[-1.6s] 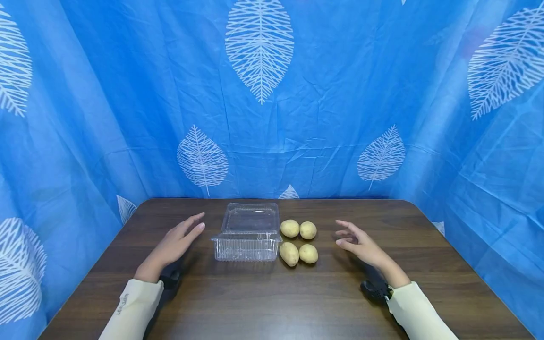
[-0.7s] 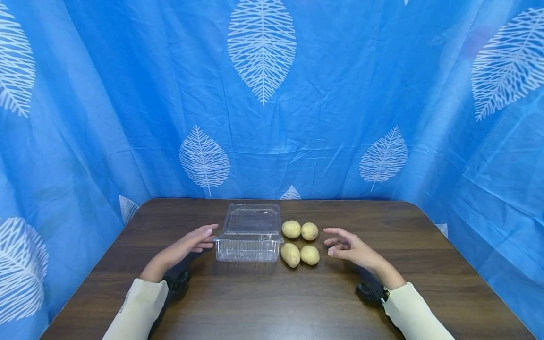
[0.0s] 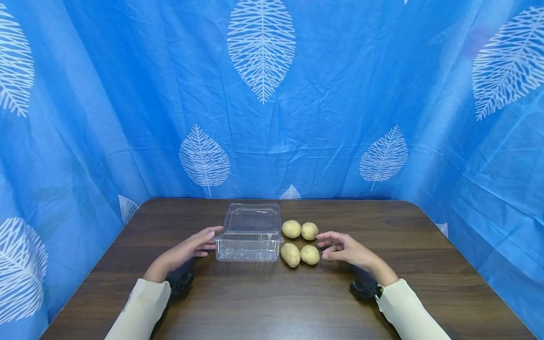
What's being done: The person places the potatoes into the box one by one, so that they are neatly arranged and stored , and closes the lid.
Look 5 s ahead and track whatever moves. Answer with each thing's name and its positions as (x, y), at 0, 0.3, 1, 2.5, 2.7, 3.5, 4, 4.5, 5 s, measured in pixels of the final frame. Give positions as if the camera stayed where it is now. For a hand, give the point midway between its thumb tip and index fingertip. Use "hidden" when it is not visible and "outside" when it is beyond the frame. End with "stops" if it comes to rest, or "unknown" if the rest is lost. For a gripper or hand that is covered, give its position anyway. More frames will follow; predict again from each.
round yellow potato: (310, 254) (310, 254) (310, 254) (311, 253) (311, 252) (310, 249) (306, 248) (301, 248) (297, 248)
left hand: (218, 232) (219, 232) (221, 235) (224, 244) (224, 245) (224, 247) stops
right hand: (321, 248) (319, 251) (315, 256) (315, 256) (315, 255) (314, 251) (310, 249) (304, 250) (299, 250)

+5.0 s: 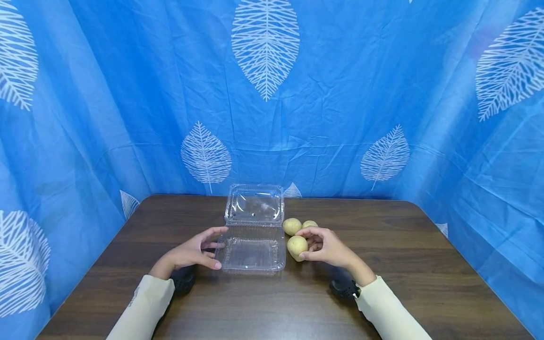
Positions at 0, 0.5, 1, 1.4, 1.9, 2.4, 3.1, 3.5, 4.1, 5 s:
round yellow potato: (298, 246) (294, 246) (287, 246) (282, 245) (275, 244) (268, 245) (257, 247) (252, 249) (245, 252) (241, 257)
right hand: (300, 248) (296, 248) (290, 248) (285, 248) (277, 247) (269, 247) (259, 250) (254, 252) (246, 254) (242, 259)

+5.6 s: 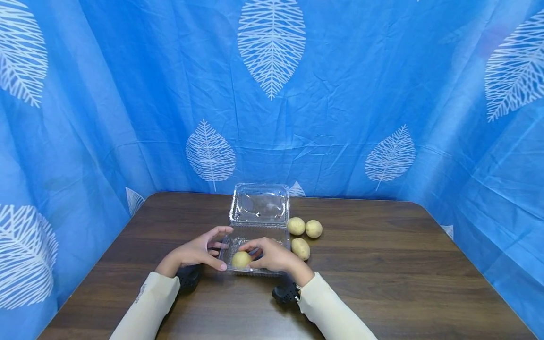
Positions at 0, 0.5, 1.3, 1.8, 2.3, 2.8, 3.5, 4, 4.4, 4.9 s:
right hand: (245, 260) (246, 260) (249, 254) (256, 247) (258, 247) (262, 245) (273, 239) (281, 234) (287, 233) (296, 228)

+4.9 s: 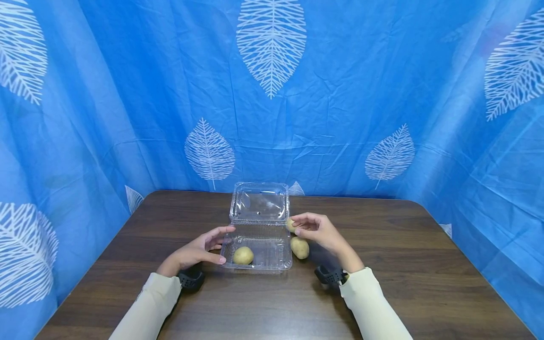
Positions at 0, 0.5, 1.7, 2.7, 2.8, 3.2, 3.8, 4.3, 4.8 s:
right hand: (296, 227) (302, 229) (304, 246) (300, 250) (300, 249) (299, 249) (300, 250) (304, 246) (305, 244)

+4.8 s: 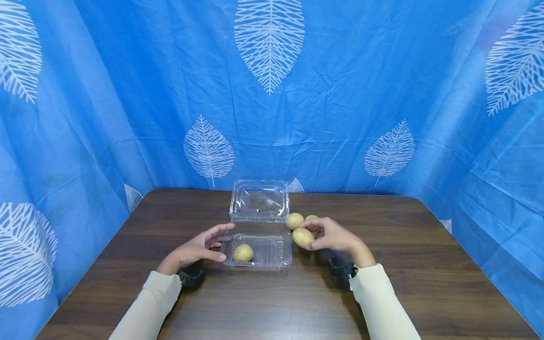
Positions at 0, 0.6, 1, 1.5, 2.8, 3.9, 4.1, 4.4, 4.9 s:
oval yellow potato: (303, 238) (300, 236) (294, 237) (286, 238) (272, 249) (267, 256) stops
right hand: (305, 240) (302, 237) (295, 238) (287, 239) (275, 248) (267, 256) stops

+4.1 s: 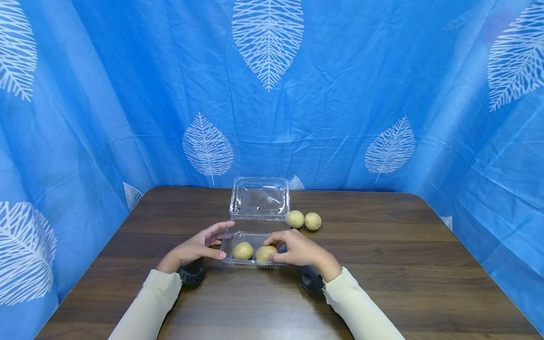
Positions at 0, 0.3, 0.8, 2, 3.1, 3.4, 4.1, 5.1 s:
right hand: (268, 254) (268, 253) (268, 252) (270, 244) (282, 231) (285, 229) (293, 225) (309, 215)

